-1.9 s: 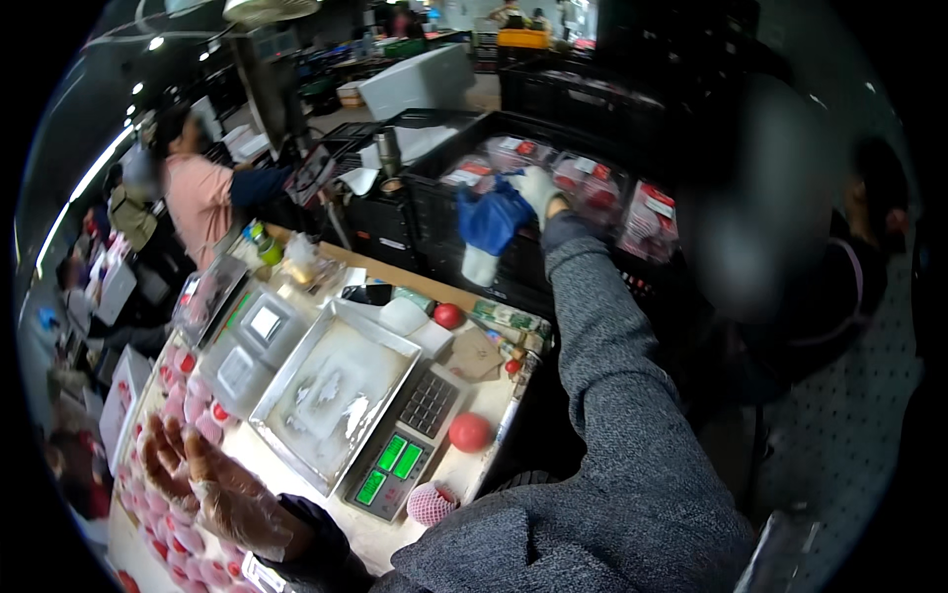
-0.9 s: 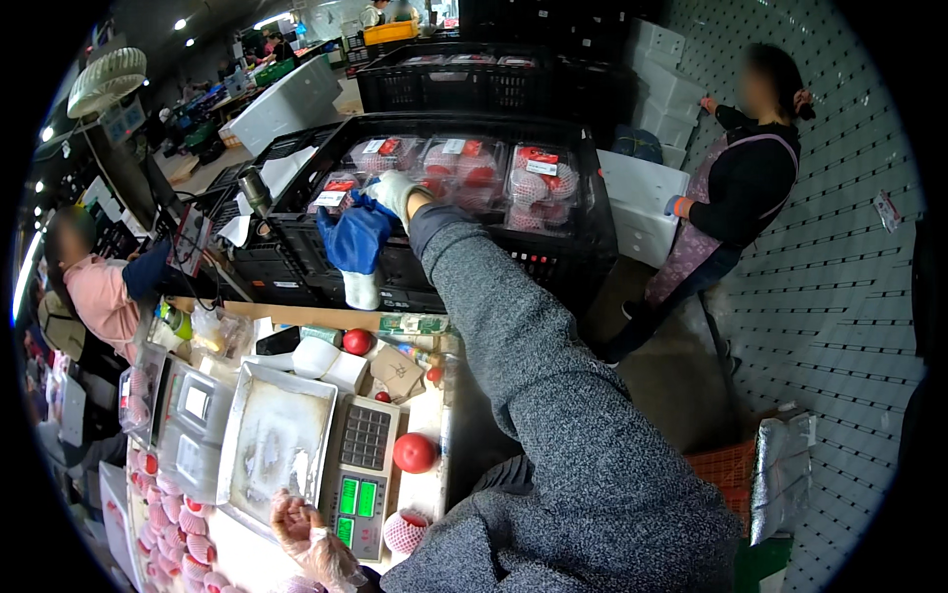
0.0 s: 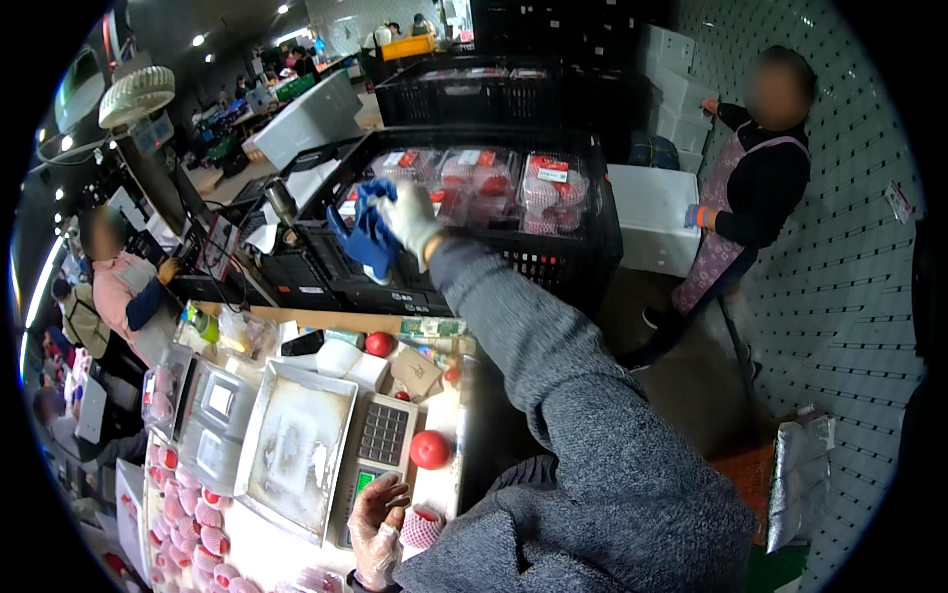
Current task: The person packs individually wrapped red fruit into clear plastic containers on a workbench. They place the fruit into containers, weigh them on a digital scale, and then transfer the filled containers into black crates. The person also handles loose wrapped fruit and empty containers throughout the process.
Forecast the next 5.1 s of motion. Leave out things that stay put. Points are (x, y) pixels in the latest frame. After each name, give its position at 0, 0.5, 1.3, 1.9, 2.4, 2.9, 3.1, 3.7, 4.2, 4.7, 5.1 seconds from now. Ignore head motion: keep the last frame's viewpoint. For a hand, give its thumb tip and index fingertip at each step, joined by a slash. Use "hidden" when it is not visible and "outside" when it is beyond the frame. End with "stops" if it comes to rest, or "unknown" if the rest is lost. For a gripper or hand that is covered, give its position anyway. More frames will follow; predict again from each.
blue and white work glove: (369, 234) (385, 453) (369, 488) (353, 473) (494, 240) (515, 221) (496, 224) (504, 224) stops
left hand: (401, 508)/(387, 480) (369, 500)/(366, 478) (331, 544)/(330, 506) (361, 528)/(340, 504) unknown
right hand: (371, 202)/(374, 186) (383, 395)/(368, 387) (382, 417)/(380, 380) (378, 478)/(362, 459) (521, 231)/(518, 206) (526, 209)/(526, 193) (518, 206)/(516, 195) (526, 208)/(525, 200) (530, 212)/(529, 211) (535, 211)/(533, 208) (535, 210)/(533, 198)

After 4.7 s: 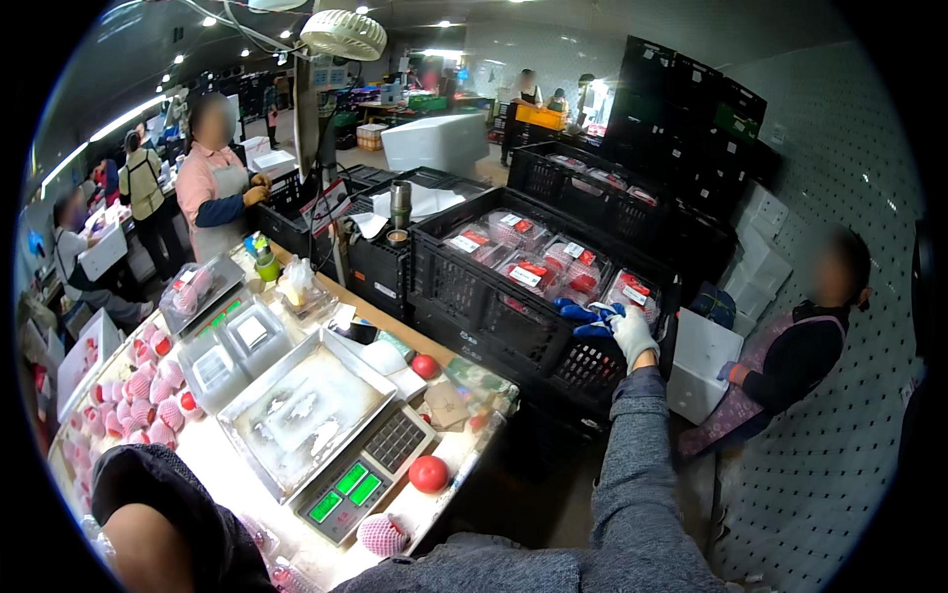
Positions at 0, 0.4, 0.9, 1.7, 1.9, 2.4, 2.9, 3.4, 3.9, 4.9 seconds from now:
left hand: (400, 533)/(382, 521) (402, 535)/(385, 527) (399, 532)/(385, 527) (393, 521)/(382, 521) (391, 523)/(381, 525) (393, 526)/(384, 531) (397, 533)/(398, 534) (386, 525)/(378, 527) (397, 531)/(396, 533) (390, 521)/(384, 525)

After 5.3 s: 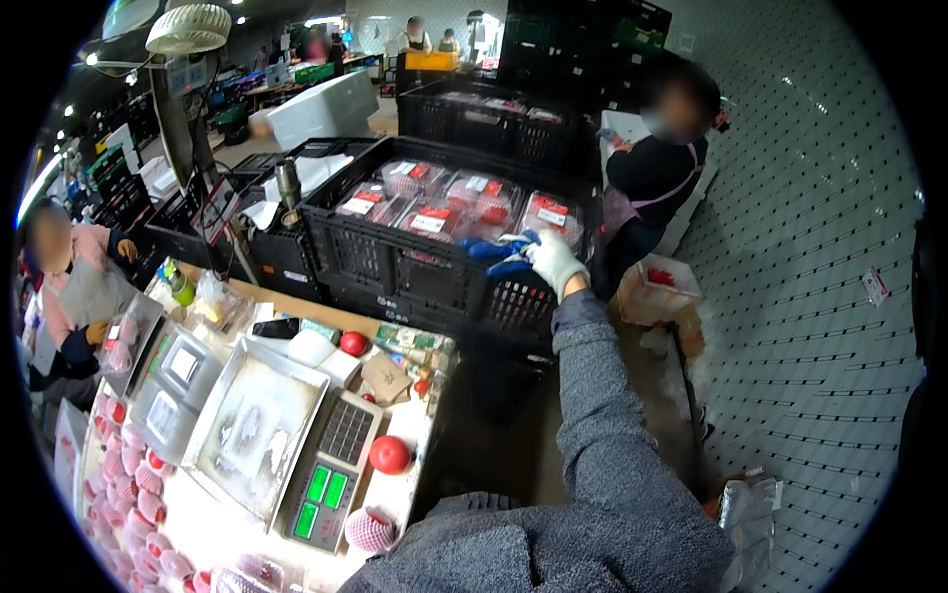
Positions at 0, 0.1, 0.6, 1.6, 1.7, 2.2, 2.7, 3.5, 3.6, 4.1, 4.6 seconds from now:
left hand: (377, 504)/(374, 507) (373, 502)/(371, 504) (250, 493)/(252, 491) (382, 518)/(381, 497) (379, 515)/(377, 497) (386, 518)/(378, 493) (381, 526)/(376, 505) (371, 525)/(372, 504) (375, 523)/(375, 502) (388, 522)/(384, 503) (407, 524)/(405, 506)

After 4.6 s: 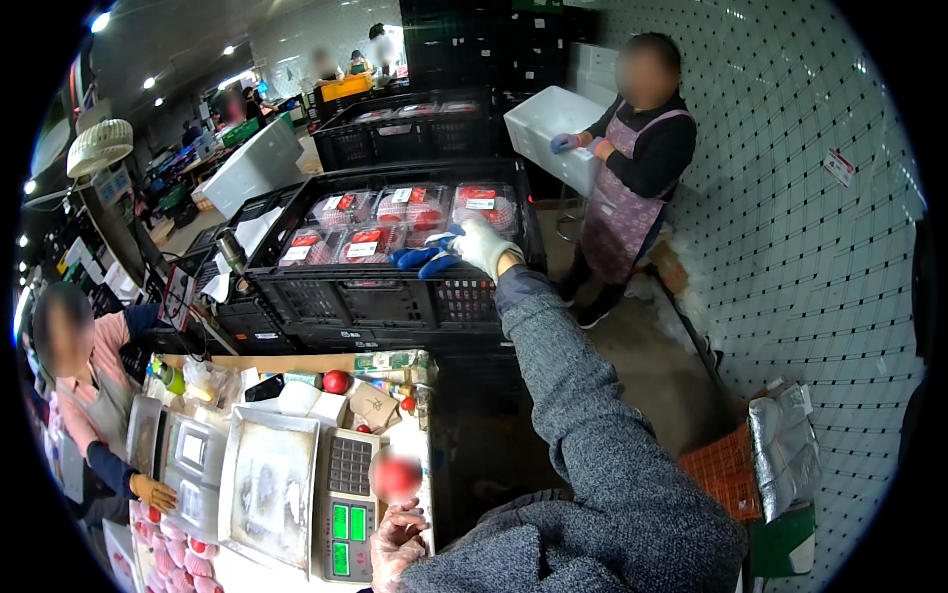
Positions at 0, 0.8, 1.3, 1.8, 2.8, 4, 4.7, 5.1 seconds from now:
blue and white work glove: (428, 258) (428, 257) (426, 258) (421, 260) (428, 238) (401, 219) (391, 255) (399, 248)
left hand: (421, 538)/(416, 522) (420, 542)/(414, 527) (419, 541)/(417, 528) (348, 364)/(366, 321) (380, 207)/(389, 195) (398, 173)/(400, 166) (395, 217)/(398, 205) (403, 199)/(382, 166)
right hand: (449, 244)/(452, 236) (455, 243)/(451, 228) (451, 244)/(449, 234) (442, 248)/(446, 242) (408, 201)/(409, 200) (411, 143)/(402, 165) (390, 185)/(394, 181) (392, 188)/(391, 170)

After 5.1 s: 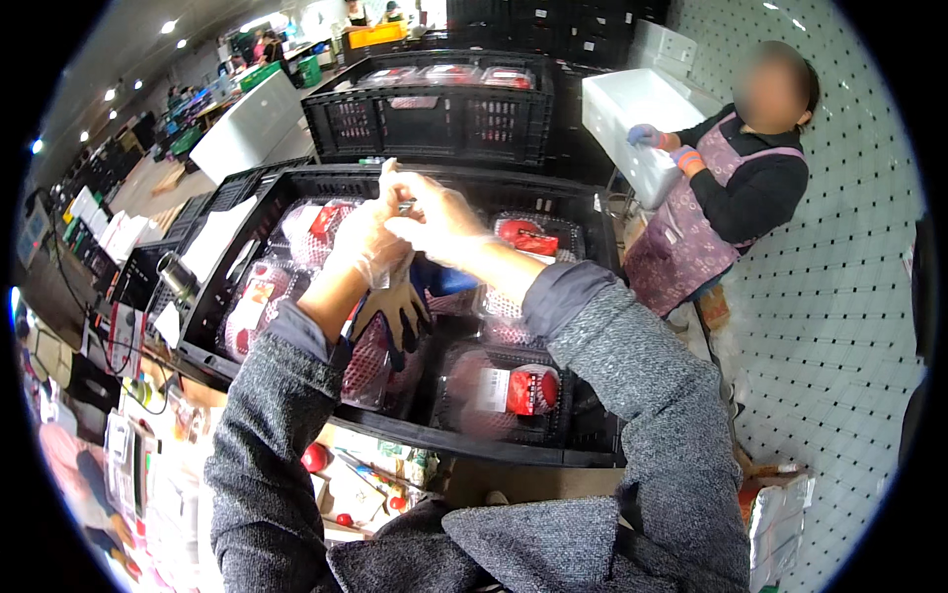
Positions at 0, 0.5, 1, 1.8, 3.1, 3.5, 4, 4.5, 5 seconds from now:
left hand: (409, 224)/(380, 168) (416, 250)/(426, 213) (408, 236)/(415, 210) (409, 242)/(421, 210) (405, 235)/(419, 210) (396, 246)/(412, 218) (392, 247)/(407, 218) (388, 245)/(406, 219) (389, 256)/(406, 226)
right hand: (386, 222)/(388, 189) (395, 227)/(396, 196) (389, 228)/(392, 205) (393, 228)/(396, 202) (391, 231)/(388, 206) (386, 234)/(387, 210) (388, 232)/(386, 204) stops

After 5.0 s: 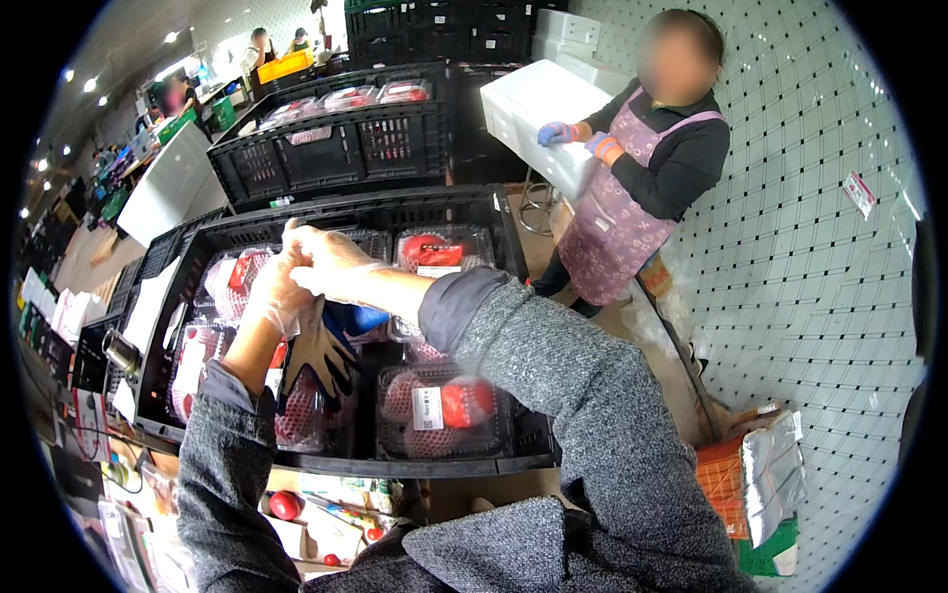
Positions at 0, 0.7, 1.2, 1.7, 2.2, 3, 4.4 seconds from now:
blue and white work glove: (317, 345) (317, 347) (318, 347) (318, 347) (321, 308) (295, 262) (312, 320)
left hand: (307, 295)/(318, 262) (310, 290)/(320, 259) (306, 287)/(317, 258) (310, 293)/(319, 260) (311, 250)/(297, 208) (249, 212)/(253, 201) (272, 211)/(305, 227)
right hand: (298, 274)/(292, 244) (297, 277)/(291, 250) (296, 277)/(292, 250) (294, 275)/(289, 242) (347, 182)/(354, 181) (381, 180)/(393, 208) (290, 229)/(272, 204)

